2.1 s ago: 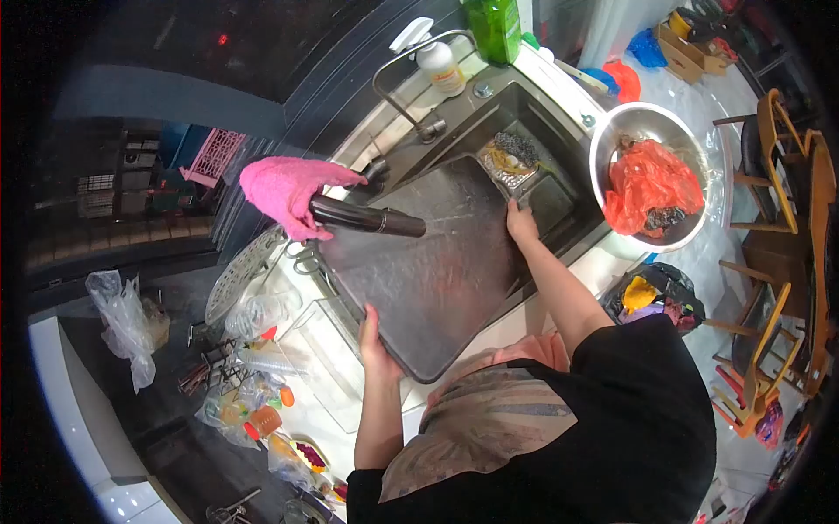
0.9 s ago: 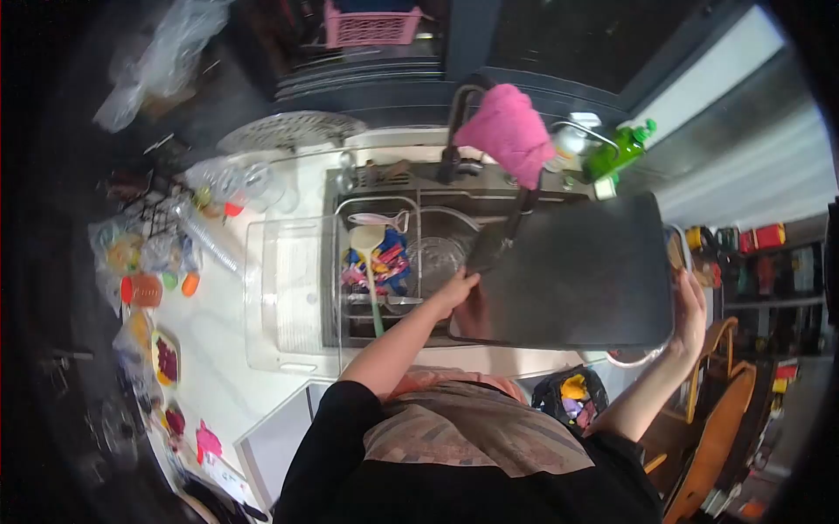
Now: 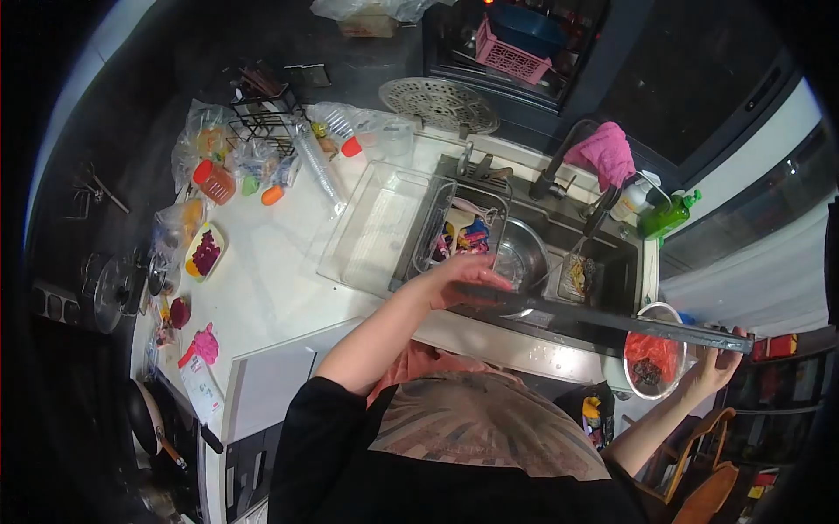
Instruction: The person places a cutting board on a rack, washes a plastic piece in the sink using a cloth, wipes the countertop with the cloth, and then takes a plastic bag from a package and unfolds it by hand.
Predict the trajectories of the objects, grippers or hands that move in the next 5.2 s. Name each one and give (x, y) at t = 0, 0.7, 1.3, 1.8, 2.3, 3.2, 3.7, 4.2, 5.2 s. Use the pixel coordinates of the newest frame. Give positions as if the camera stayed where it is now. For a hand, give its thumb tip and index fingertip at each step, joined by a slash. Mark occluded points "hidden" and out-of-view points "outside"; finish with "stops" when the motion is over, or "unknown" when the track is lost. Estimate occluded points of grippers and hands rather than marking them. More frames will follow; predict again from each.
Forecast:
dark-rimmed cutting board: (603, 321) (469, 236) (216, 101) (231, 113) (235, 125) stops
sleeve of clear plastic cups: (319, 166) (319, 166) (319, 166) (319, 166) (319, 166) (319, 166) (319, 166) (301, 176) (308, 58)
left hand: (492, 255)/(508, 284) (288, 183)/(307, 186) (147, 97)/(155, 100) (181, 102)/(186, 103) (195, 112)/(183, 119) (234, 179)/(223, 182) (226, 179)/(226, 178) (249, 137)/(253, 134) (253, 140)/(263, 134)
right hand: (712, 340)/(739, 331) (635, 325)/(655, 304) (237, 101)/(246, 87) (250, 104)/(265, 103) (258, 120)/(271, 106) (575, 178)/(576, 180) (510, 167)/(512, 168) (292, 163)/(313, 140) (288, 86)/(308, 64)

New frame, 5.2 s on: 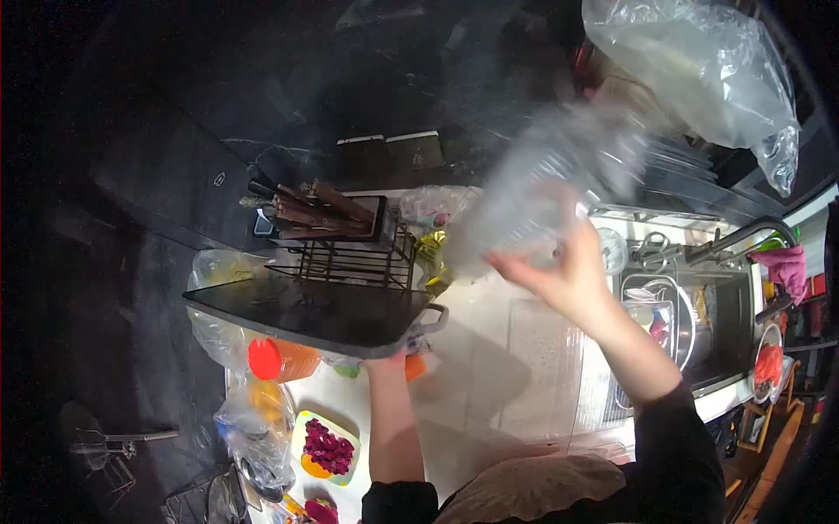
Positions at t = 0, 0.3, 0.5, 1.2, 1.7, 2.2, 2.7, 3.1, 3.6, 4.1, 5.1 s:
dark-rimmed cutting board: (315, 314) (315, 314) (315, 314) (315, 314) (287, 296) (287, 279) (297, 278) (301, 265) (304, 257) (310, 260) (315, 264)
sleeve of clear plastic cups: (544, 183) (398, 142) (378, 141) (322, 171) hidden hidden hidden hidden hidden hidden hidden
orange carrot piece: (414, 367) (424, 386) (476, 425) stops
clear plastic bag with green print: (220, 295) (220, 295) (220, 295) (220, 295) (220, 295) (220, 295) (218, 311) (123, 305) (201, 291) (102, 354) outside
yellow plastic bag: hidden hidden hidden hidden (185, 329) (185, 329) (185, 329) (185, 329) (249, 297) (130, 320) (555, 428)
gold foil packet: (434, 259) (434, 259) (434, 259) (435, 280) (447, 282) stops
left hand: (355, 313)/(366, 293) (368, 336)/(376, 314) (372, 346)/(377, 324) (390, 350)/(393, 332) (409, 300)/(383, 282) (249, 328)/(227, 322) (187, 338)/(185, 338) (123, 355)/(105, 353) (259, 317)/(219, 313) (156, 356)/(152, 354) outside
right hand: (498, 262)/(532, 193) (408, 192)/(432, 147) (396, 193)/(417, 157) (430, 252)/(431, 236) (415, 315)/(411, 289) (415, 265)/(419, 258) (420, 264)/(427, 254) (422, 258)/(431, 261) (423, 255)/(430, 259) (422, 257)/(434, 261) (577, 460)/(566, 442)

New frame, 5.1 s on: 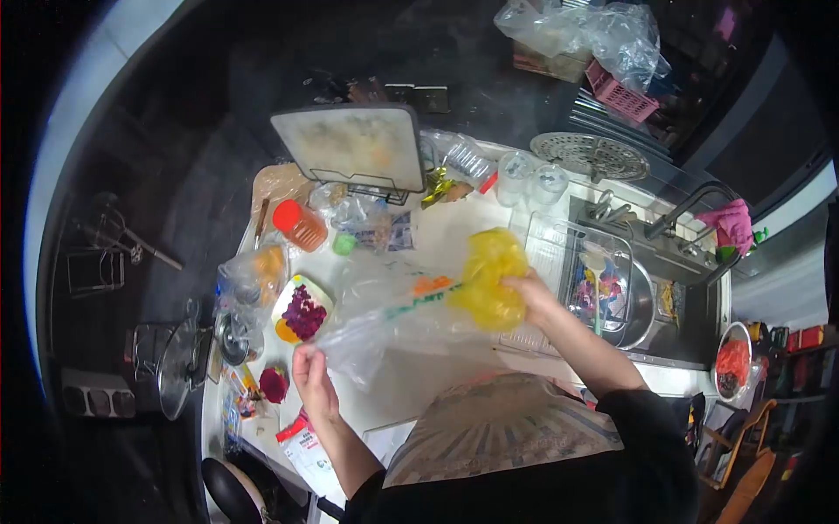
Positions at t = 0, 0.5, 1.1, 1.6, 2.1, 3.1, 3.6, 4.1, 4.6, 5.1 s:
clear plastic bag with green print: (387, 308) (404, 362) (389, 364) (397, 357) (394, 392) (409, 332) (443, 273) (413, 95) hidden hidden
yellow plastic bag: (490, 278) (475, 316) (411, 380) (405, 380) (435, 420) (389, 338) (449, 287) (429, 118) hidden hidden
left hand: (322, 355)/(319, 349) (347, 352)/(369, 341) (391, 451)/(366, 392) (384, 384)/(373, 368) (410, 404)/(416, 389) (399, 344)/(380, 339) (438, 313)/(438, 272) (328, 305)/(318, 298) (331, 348)/(324, 346) (320, 406)/(309, 402)
right hand: (499, 280)/(492, 268) (490, 315)/(486, 291) (393, 393)/(384, 385) (410, 367)/(397, 360) (417, 405)/(408, 377) (453, 305)/(437, 295) (451, 267)/(442, 250) (428, 115)/(429, 105) (434, 136)/(436, 124) (459, 152)/(461, 147)

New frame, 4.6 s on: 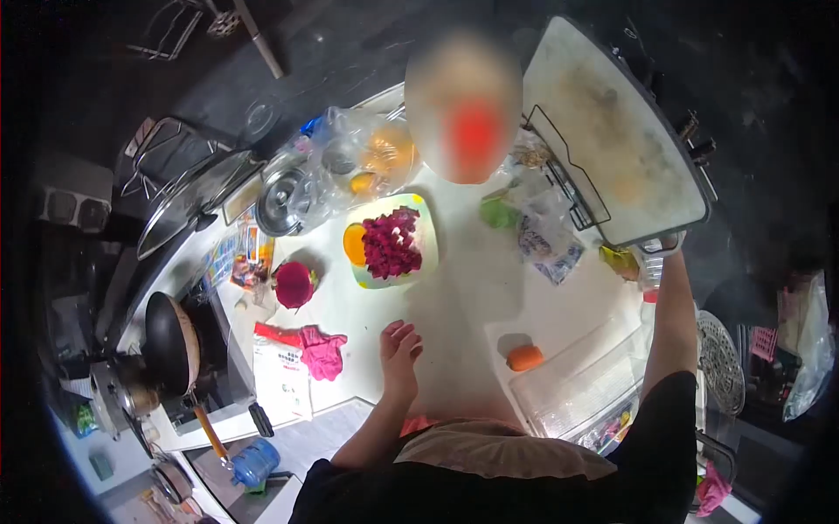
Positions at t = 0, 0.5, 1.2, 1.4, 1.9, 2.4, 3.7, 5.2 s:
small pink wiping cloth: (323, 352) (320, 343) (461, 379) (464, 386) (464, 386) (448, 373) (413, 350) (533, 433)
white package with red top: (282, 373) (282, 373) (282, 373) (282, 373) (282, 373) (281, 375) (208, 430) (380, 378)
clear plastic drain tray: (583, 380) (583, 380) (583, 380) (583, 380) (583, 380) (583, 380) (583, 380) (597, 398)
left hand: (410, 339)/(400, 325) (339, 363)/(330, 352) (474, 421)/(480, 410) (466, 443)/(470, 431) (375, 462)/(360, 447) (289, 416)/(281, 413) (200, 472)/(198, 453) (558, 476)/(557, 439)
right hand: (661, 209)/(669, 197) (705, 320)/(705, 307) (529, 523)/(532, 511) outside/(502, 509) (482, 508)/(480, 495) (446, 400)/(444, 383) (406, 375)/(410, 358) (505, 451)/(523, 441)

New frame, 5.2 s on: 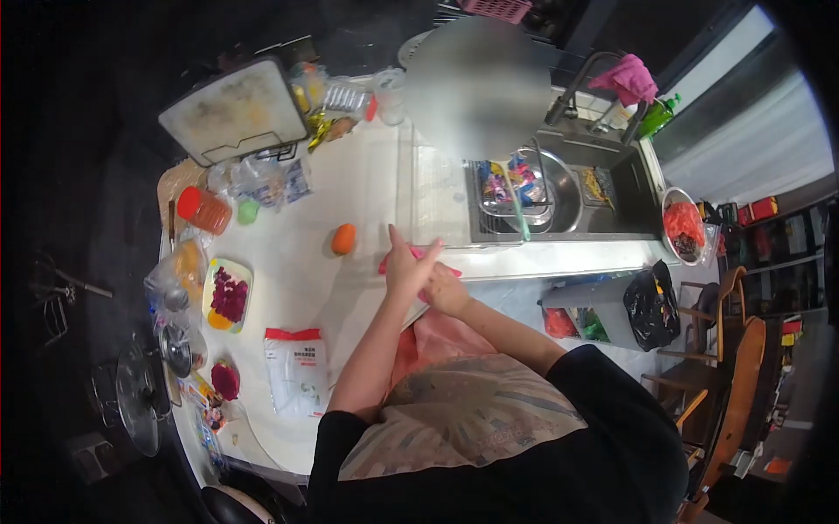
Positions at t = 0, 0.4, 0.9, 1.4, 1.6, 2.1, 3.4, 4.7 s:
small pink wiping cloth: (419, 259) (448, 253) (616, 231) (579, 236) (629, 233) (413, 242) (448, 93) (461, 241)
clear plastic drain tray: (446, 190) (435, 191) (409, 225) (369, 233) (345, 232) (319, 256) (389, 197) (402, 178)
left hand: (434, 244)/(396, 233) (412, 235)/(409, 232) (387, 316)/(377, 291) (359, 340)/(340, 309) (350, 354)/(327, 319) (342, 381)/(312, 349) (370, 261)/(355, 247) (363, 227)/(356, 223)
right hand: (424, 294)/(412, 271) (463, 280)/(453, 258) (617, 242)/(618, 227) (589, 245)/(591, 234) (631, 227)/(634, 221) (426, 254)/(409, 240) (447, 103)/(443, 87) (482, 251)/(470, 255)

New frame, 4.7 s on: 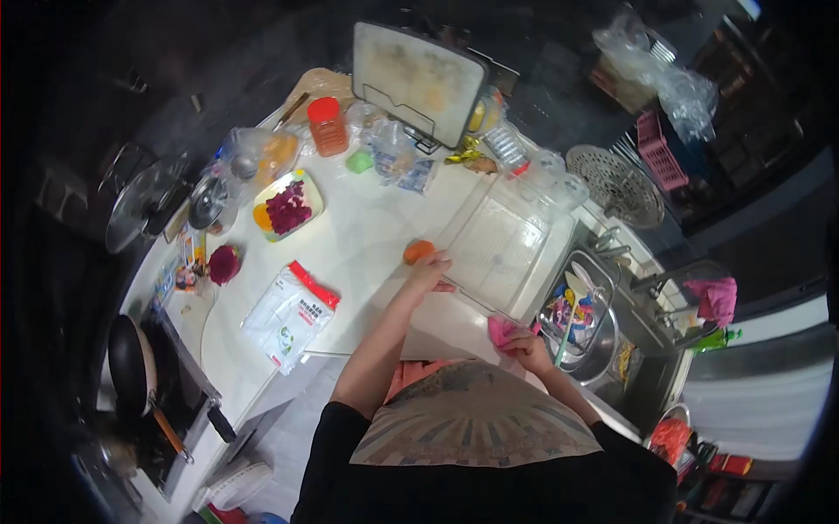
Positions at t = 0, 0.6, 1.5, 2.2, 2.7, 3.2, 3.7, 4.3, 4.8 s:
small pink wiping cloth: (506, 331) (457, 339) (408, 338) (418, 338) (568, 487) (658, 503) (669, 509) (672, 508) (676, 515)
curved translucent splash guard: (194, 327) (194, 327) (186, 352) (181, 347) (440, 411) (593, 408) (620, 410) (628, 412) (632, 422)
left hand: (451, 262)/(445, 252) (343, 362)/(343, 347) (192, 399)/(189, 403) (209, 428)/(207, 420) (365, 507)/(359, 492) (505, 496)/(503, 479) (543, 489)/(543, 472) (550, 490)/(550, 473) (561, 479)/(562, 462)
right hand: (516, 352)/(506, 348) (459, 353)/(452, 353) (402, 342)/(398, 341) (411, 342)/(405, 340) (610, 461)/(586, 451) (670, 488)/(668, 483) (681, 495)/(683, 486) (687, 496)/(688, 485) (686, 508)/(693, 494)

